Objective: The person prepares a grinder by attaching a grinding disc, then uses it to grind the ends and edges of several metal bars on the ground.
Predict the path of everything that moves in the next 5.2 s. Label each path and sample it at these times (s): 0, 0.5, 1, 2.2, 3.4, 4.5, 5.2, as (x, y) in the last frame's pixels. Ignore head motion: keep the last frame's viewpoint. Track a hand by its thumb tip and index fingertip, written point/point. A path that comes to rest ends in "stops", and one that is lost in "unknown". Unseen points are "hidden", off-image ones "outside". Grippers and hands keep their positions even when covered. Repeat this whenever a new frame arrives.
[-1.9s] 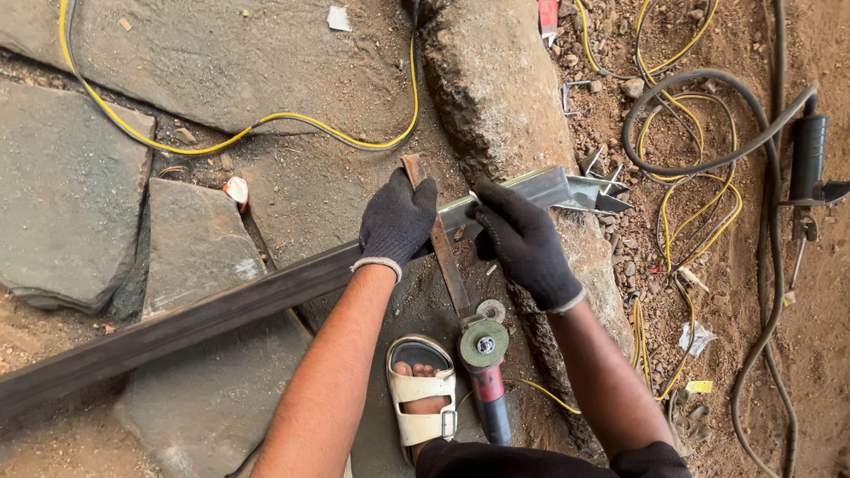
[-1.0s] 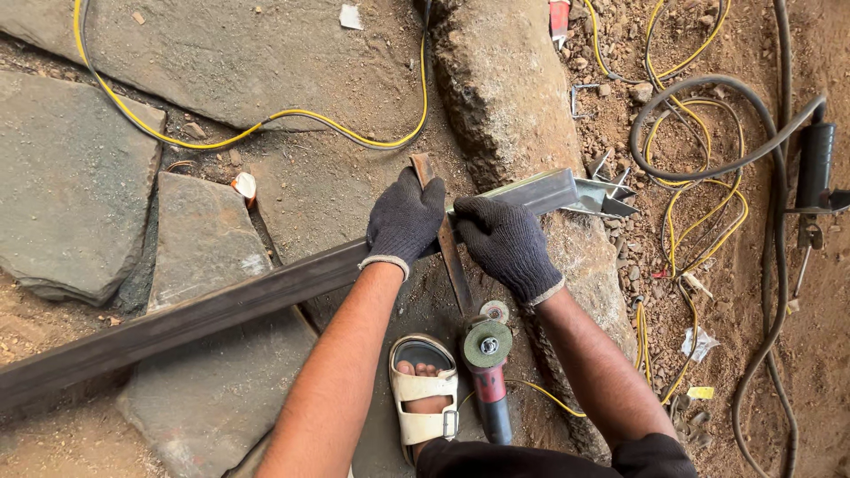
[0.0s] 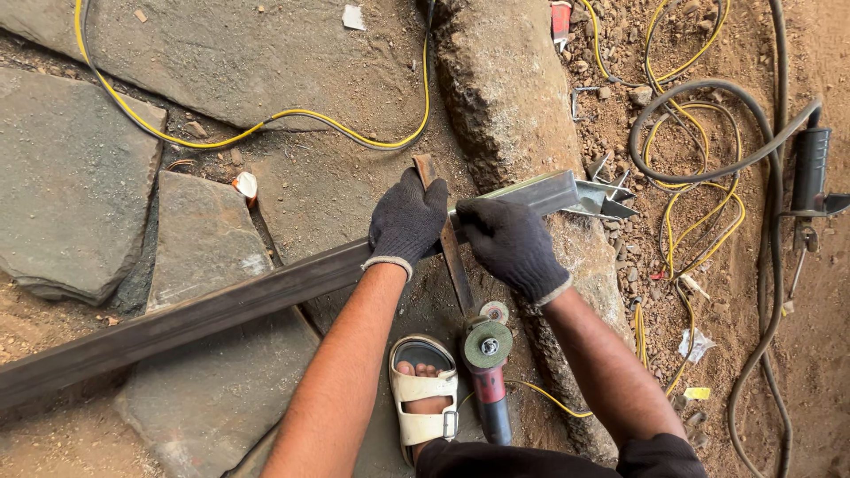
long square steel tube: (279, 289) (279, 289) (279, 289) (279, 289) (273, 285) (303, 249) (296, 239)
rusty angle iron piece: (446, 239) (448, 239) (447, 236) (331, 183) (342, 204) stops
left hand: (442, 182)/(421, 182) (442, 180)/(419, 181) (442, 178)/(419, 179) (385, 173)/(364, 159) (356, 294)/(324, 247) (409, 240)/(386, 195) (400, 255)/(361, 189)
right hand: (468, 226)/(459, 208) (473, 256)/(461, 242) (460, 223)/(452, 203) (510, 356)/(527, 343) (498, 354)/(517, 331) (490, 292)/(484, 280) (485, 294)/(481, 282)

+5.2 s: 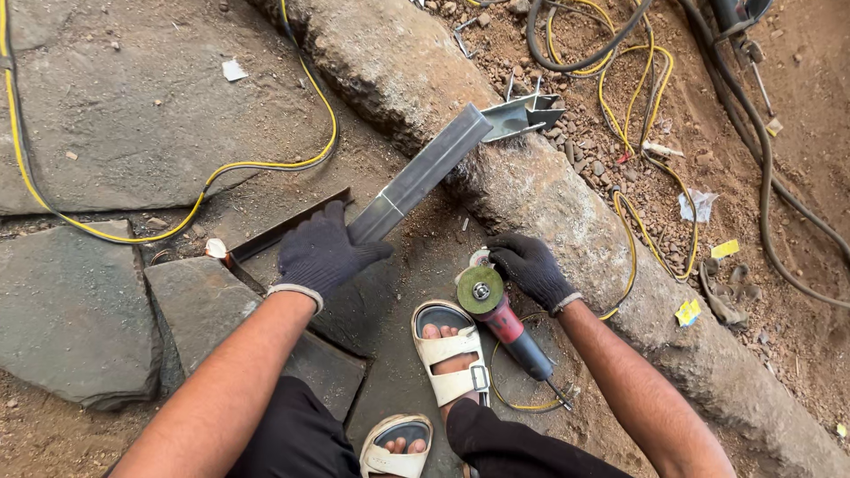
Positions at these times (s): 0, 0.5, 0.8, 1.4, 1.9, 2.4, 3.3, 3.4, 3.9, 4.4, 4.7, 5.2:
long square steel tube: (299, 281) (304, 277) (308, 276) (313, 315) (313, 315) (313, 315) (313, 315) (313, 315) (313, 306) (302, 325) (301, 331) (302, 333)
red angle grinder with green disc: (503, 321) (503, 321) (503, 321) (544, 287) (640, 205) (614, 189) (585, 190) (597, 191) (565, 209) (558, 243) (544, 242) (540, 242)
left hand: (394, 254)/(338, 216) (385, 258)/(347, 213) (391, 232)/(343, 192) (583, 356)/(542, 276) (577, 328)/(553, 235) (582, 312)/(537, 247) (582, 327)/(546, 276) (574, 346)/(538, 298) (342, 292)/(298, 270) (382, 301)/(335, 284) stops
right hand: (497, 254)/(490, 246) (495, 255)/(490, 245) (502, 250)/(504, 234) (509, 289)/(519, 258) (636, 206)/(584, 174) (621, 185)/(579, 174) (654, 142)/(570, 153) (658, 126)/(580, 155) (572, 187)/(568, 190) (569, 204)/(564, 221) (555, 201)/(555, 223) (544, 201)/(553, 221)

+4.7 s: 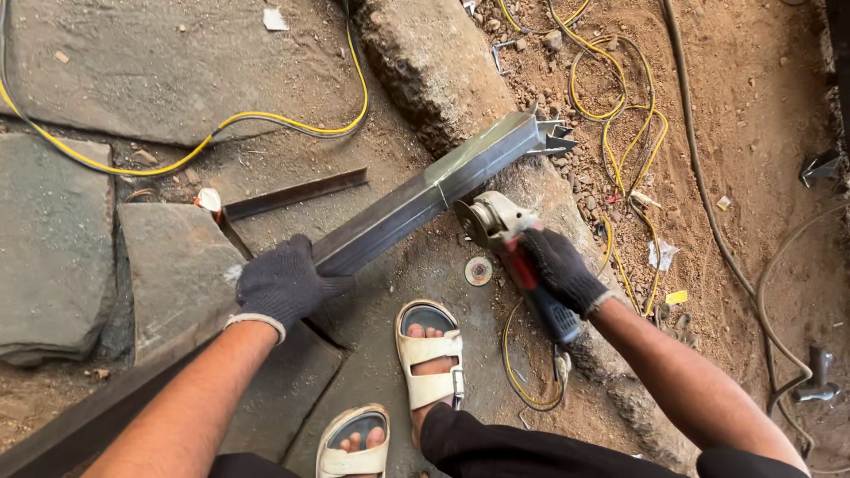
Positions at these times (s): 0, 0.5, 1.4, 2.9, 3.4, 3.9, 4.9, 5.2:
right hand: (533, 230)/(523, 252) (523, 228)/(522, 250) (521, 230)/(524, 250) (523, 225)/(520, 241) (518, 227)/(518, 240) stops

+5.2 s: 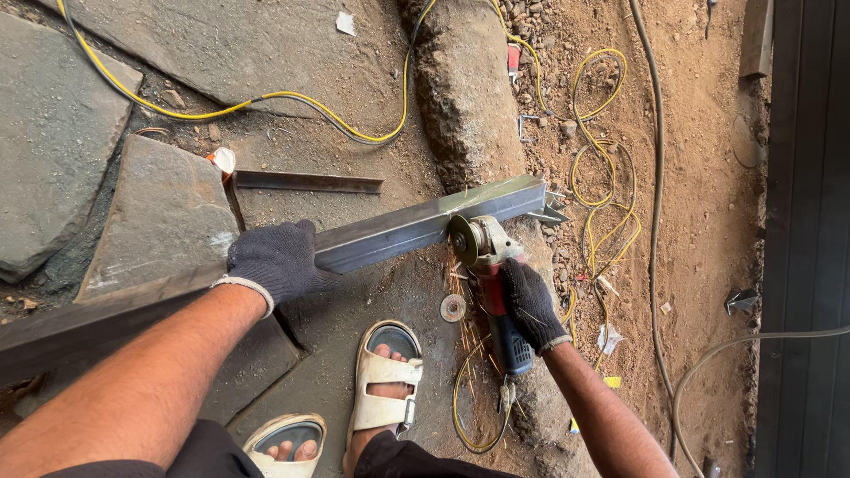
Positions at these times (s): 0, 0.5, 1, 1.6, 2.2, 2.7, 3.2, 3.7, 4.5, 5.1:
long square steel tube: (272, 266) (272, 263) (269, 262) (268, 274) (271, 265) (274, 259) (278, 258) (274, 260) (255, 270) (255, 249)
red angle grinder with green disc: (495, 289) (496, 288) (496, 284) (494, 282) (497, 289) (494, 301) (498, 303) (493, 296) (528, 331) (521, 356)
left hand: (343, 286)/(304, 241) (344, 283)/(304, 238) (342, 283)/(304, 235) (342, 288)/(307, 243) (342, 285)/(308, 238) (348, 281)/(307, 237) (349, 280)/(304, 236) (346, 281)/(306, 238) (313, 283)/(298, 263) (267, 277)/(256, 244)
right hand: (511, 264)/(502, 276) (511, 261)/(502, 273) (508, 261)/(502, 269) (507, 253)/(496, 263) (509, 261)/(500, 277) (510, 275)/(496, 286) (513, 276)/(503, 283) (510, 266)/(495, 277) (567, 315)/(521, 310) (560, 342)/(515, 339)

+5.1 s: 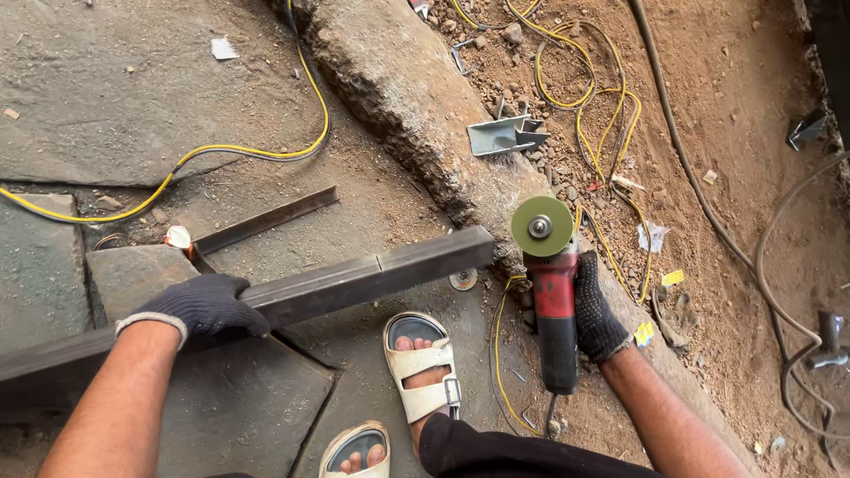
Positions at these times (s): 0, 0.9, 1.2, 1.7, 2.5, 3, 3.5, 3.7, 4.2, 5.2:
long square steel tube: (246, 309) (205, 287) (199, 294) (209, 292) (338, 270) (339, 266) (333, 262) (323, 259) (296, 268) (196, 316)
red angle grinder with green disc: (552, 289) (444, 326) (447, 316) (530, 318) (581, 306) (636, 293) (636, 293) (636, 293) (636, 293) (431, 329)
left hand: (262, 330)/(250, 304) (154, 329)/(158, 279) (153, 331)/(164, 283) (159, 317)/(182, 283) (246, 301)/(214, 244) (237, 296)/(225, 249) (245, 298)/(227, 247) (241, 303)/(217, 241) (258, 295)/(227, 240) (240, 321)/(229, 262)
right hand: (586, 259)/(541, 276) (422, 288)/(399, 298) (428, 294)/(404, 311) (458, 309)/(462, 293) (443, 210)/(427, 213) (452, 211)/(429, 220) (454, 215)/(431, 221) (452, 216)/(429, 220) (440, 209)/(413, 208) (400, 345)/(434, 297)

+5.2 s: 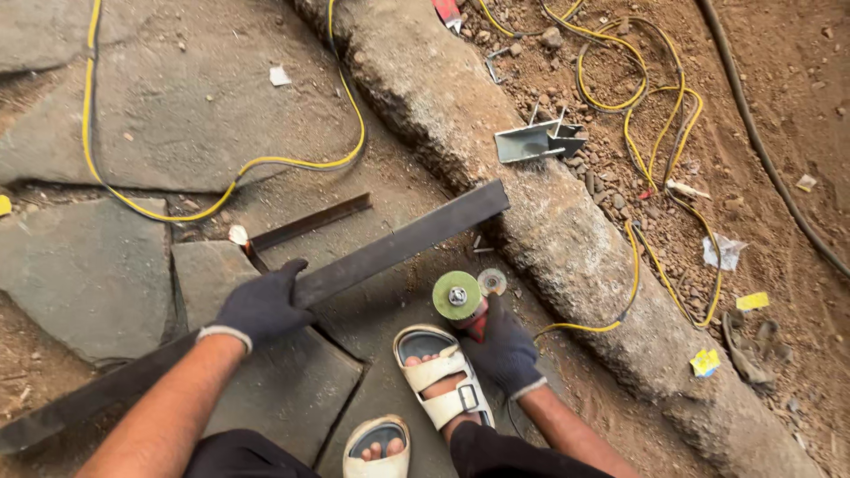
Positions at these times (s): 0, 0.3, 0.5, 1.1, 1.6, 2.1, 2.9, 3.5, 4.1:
long square steel tube: (266, 308) (269, 297) (270, 298) (269, 296) (266, 291) (272, 289) (257, 284) stops
rusty angle iron piece: (311, 222) (311, 222) (311, 222) (311, 222) (311, 222) (311, 222) (325, 226) (420, 149) (446, 211)
red angle grinder with green disc: (477, 323) (500, 347) (505, 350) (517, 345) stops
small white chalk piece: (483, 250) (483, 250) hidden hidden hidden hidden (519, 242) (506, 195) hidden
left hand: (313, 313)/(304, 263) (298, 312)/(303, 266) (296, 313)/(302, 265) (289, 309)/(292, 265) (293, 307)/(294, 263) (306, 299)/(304, 260) (323, 222)/(317, 212) (424, 170)/(407, 164) (441, 212)/(445, 225)
right hand: (460, 339)/(494, 292) (489, 364)/(515, 314) (492, 366)/(519, 317) (493, 266)/(496, 264) (495, 264)/(501, 263) (493, 268)/(500, 266) (522, 262)/(506, 254) (472, 245)/(479, 213) (505, 246)/(501, 216)

